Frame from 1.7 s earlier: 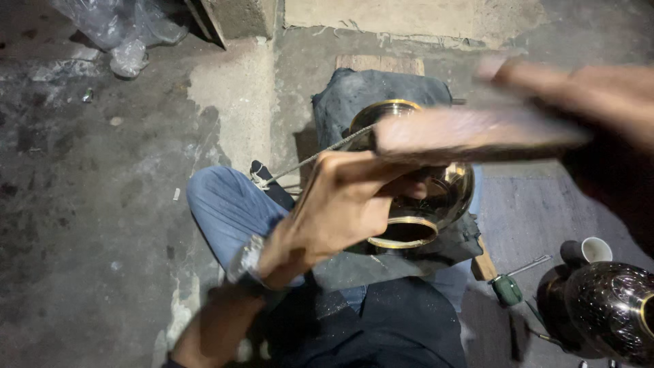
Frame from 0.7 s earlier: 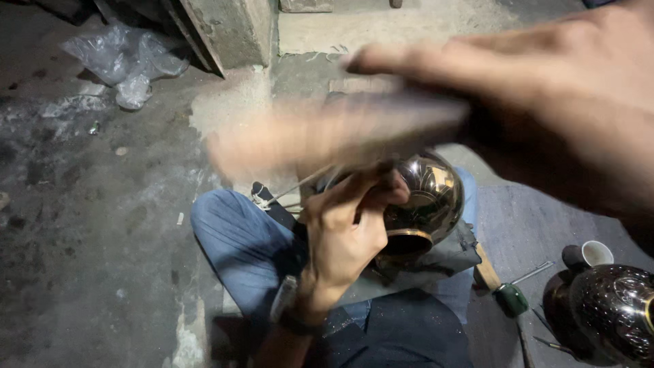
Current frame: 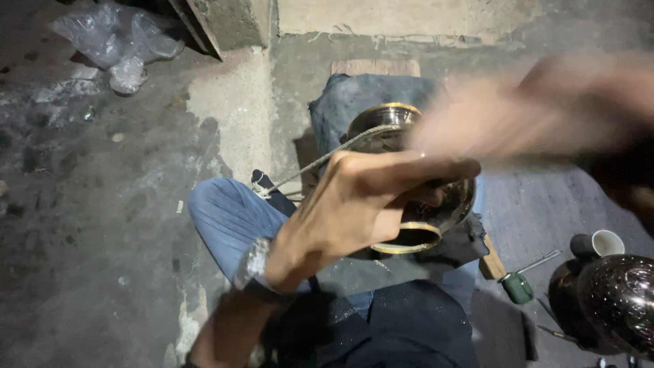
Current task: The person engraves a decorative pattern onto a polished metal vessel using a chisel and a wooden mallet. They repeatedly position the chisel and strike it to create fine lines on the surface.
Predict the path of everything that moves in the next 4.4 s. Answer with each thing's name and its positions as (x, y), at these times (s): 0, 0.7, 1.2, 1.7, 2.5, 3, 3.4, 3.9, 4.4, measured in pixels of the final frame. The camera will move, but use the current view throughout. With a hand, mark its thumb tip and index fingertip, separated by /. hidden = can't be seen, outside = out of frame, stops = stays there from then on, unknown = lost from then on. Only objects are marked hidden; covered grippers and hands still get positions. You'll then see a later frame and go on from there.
wooden mallet stick: (521, 123) (610, 136) (608, 176) (612, 199) (596, 280) (612, 261) (591, 273) (604, 258) (559, 192)
metal engraving chisel: (455, 172) (448, 174) (485, 197) (498, 208) (503, 247) (514, 247) (508, 248) (504, 241) (464, 194)
left hand: (425, 193)/(445, 168) (396, 189)/(432, 166) (454, 214)/(461, 188) (437, 198)/(506, 192) (481, 218)/(562, 218) (489, 217)/(547, 231) (481, 218)/(551, 229) (470, 213)/(529, 215) (435, 200)/(467, 178)
right hand: (549, 127)/(529, 76) (580, 160)/(583, 145) (584, 169)/(582, 153) (580, 189)/(573, 180) (523, 242)/(551, 226) (546, 239)/(586, 231) (542, 237)/(572, 229) (542, 237)/(567, 219) (555, 215)/(545, 163)

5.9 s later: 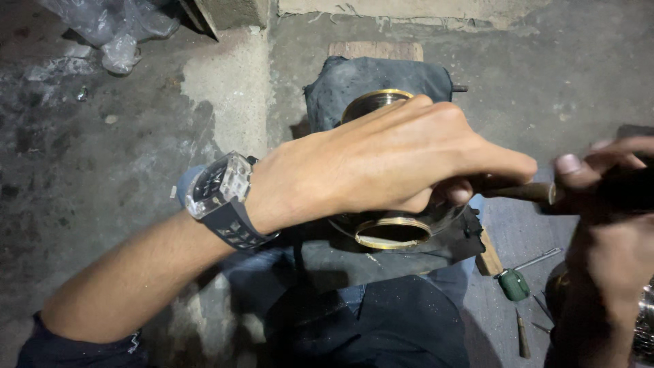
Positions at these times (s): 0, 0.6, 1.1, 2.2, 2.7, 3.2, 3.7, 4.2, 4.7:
wooden mallet stick: (618, 191) (610, 188) (611, 175) (615, 101) (611, 102) (602, 79) (529, 123) (606, 109) (573, 147)
metal engraving chisel: (511, 190) (498, 180) (492, 187) (424, 133) (478, 134) (468, 143) (452, 165) (473, 163) (466, 176)
left hand: (472, 173)/(535, 175) (458, 162)/(504, 169) (442, 171)/(520, 168) (410, 153)/(433, 115) (454, 164)/(472, 133) (453, 171)/(458, 142) (441, 170)/(468, 151) (436, 178)/(475, 157) (429, 187)/(478, 165)
right hand: (557, 183)/(564, 169) (562, 179)/(578, 176) (565, 173)/(583, 136) (532, 101)/(547, 93) (553, 87)/(562, 60) (519, 99)/(524, 53) (562, 138)/(529, 106) (546, 104)/(542, 98) (556, 130)/(560, 117)

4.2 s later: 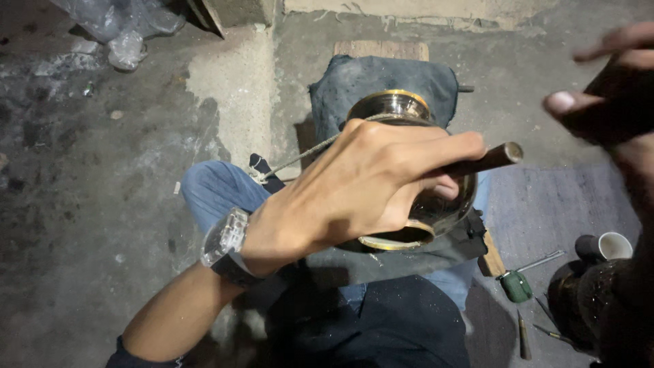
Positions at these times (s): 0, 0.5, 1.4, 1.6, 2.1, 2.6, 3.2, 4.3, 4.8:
wooden mallet stick: (613, 110) (578, 148) (596, 198) (602, 197) (612, 188) (605, 155) (622, 116) (627, 116) (602, 137)
metal engraving chisel: (478, 163) (470, 175) (498, 190) (471, 98) (504, 181) (499, 185) (477, 176) (479, 179) (486, 193)
left hand: (440, 177)/(480, 156) (433, 187)/(483, 164) (461, 174)/(530, 173) (449, 143)/(483, 92) (439, 179)/(509, 169) (433, 180)/(504, 169) (420, 176)/(473, 154) (425, 184)/(479, 169) (421, 197)/(479, 189)
right hand: (552, 105)/(548, 99) (562, 132)/(566, 118) (562, 186)/(583, 169) (548, 174)/(580, 161) (583, 181)/(586, 179) (576, 165)/(582, 153) (550, 145)/(552, 106) (556, 104)/(563, 97) (554, 137)/(569, 104)

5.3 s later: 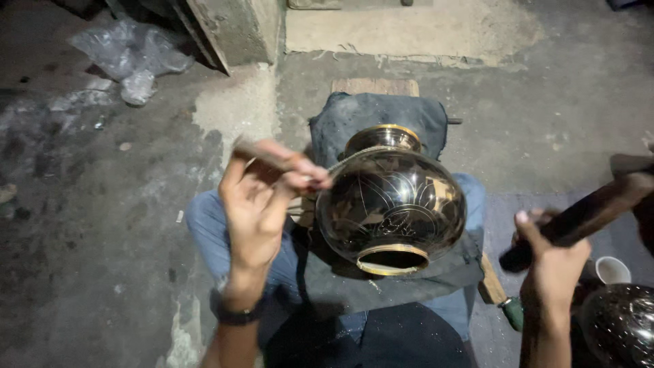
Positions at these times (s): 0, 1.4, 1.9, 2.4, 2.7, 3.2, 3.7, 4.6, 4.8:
wooden mallet stick: (582, 218) (536, 219) (613, 158) (333, 214) (375, 234) (510, 138) (582, 240) (591, 299) (578, 310)
metal engraving chisel: (278, 164) (312, 223) (356, 237) (355, 249) (355, 234) (355, 207) (480, 233) (504, 272) (510, 270)
left hand: (297, 171)/(293, 161) (338, 230)/(318, 211) (378, 226)/(364, 218) (372, 221)/(371, 222) (379, 226)/(374, 227) (361, 208)/(372, 188) (432, 242)/(484, 218) (466, 244)/(528, 249) (480, 248)/(542, 260)
right hand: (520, 214)/(534, 212) (501, 203)/(504, 207) (557, 168)/(565, 156) (472, 158)/(443, 145) (425, 153)/(384, 136) (536, 182)/(532, 124) (547, 238)/(584, 211) (545, 282)/(573, 274) (518, 284)/(589, 281)

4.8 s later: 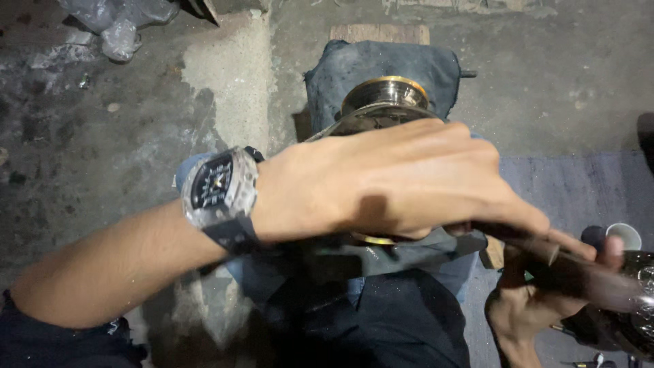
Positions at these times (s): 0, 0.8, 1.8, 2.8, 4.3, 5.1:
wooden mallet stick: (582, 278) (578, 265) (524, 125) (641, 46) (523, 141) (578, 215)
metal engraving chisel: (516, 239) (497, 247) (396, 182) (401, 177) (407, 186) (494, 202)
left hand: (485, 216)/(553, 229) (474, 219)/(549, 225) (405, 186)/(409, 172) (395, 182)/(407, 165) (416, 192)/(423, 165) (431, 201)/(525, 185)
right hand: (521, 251)/(598, 249) (543, 250)/(611, 241) (541, 120)/(522, 45) (553, 151)/(535, 68) (548, 145)/(535, 70) (558, 217)/(597, 179)

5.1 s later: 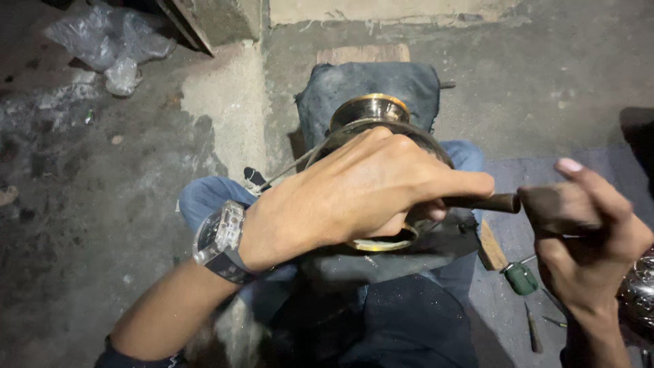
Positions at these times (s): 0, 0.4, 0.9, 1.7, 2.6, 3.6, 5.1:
wooden mallet stick: (567, 210) (605, 220) (536, 155) (423, 122) (323, 140) (528, 68) (608, 143)
metal engraving chisel: (480, 202) (491, 211) (453, 179) (334, 200) (372, 177) (402, 167) (440, 161)
left hand: (422, 206)/(506, 185) (419, 192)/(512, 184) (400, 170)/(434, 170) (354, 189)/(351, 194) (380, 174)/(381, 169) (389, 180)/(404, 154) (410, 172)/(447, 158)
right hand: (549, 213)/(580, 174) (566, 192)/(577, 203) (552, 168)/(570, 138) (477, 96)/(414, 31) (488, 70)/(405, 55) (524, 109)/(511, 40) (554, 157)/(554, 105)

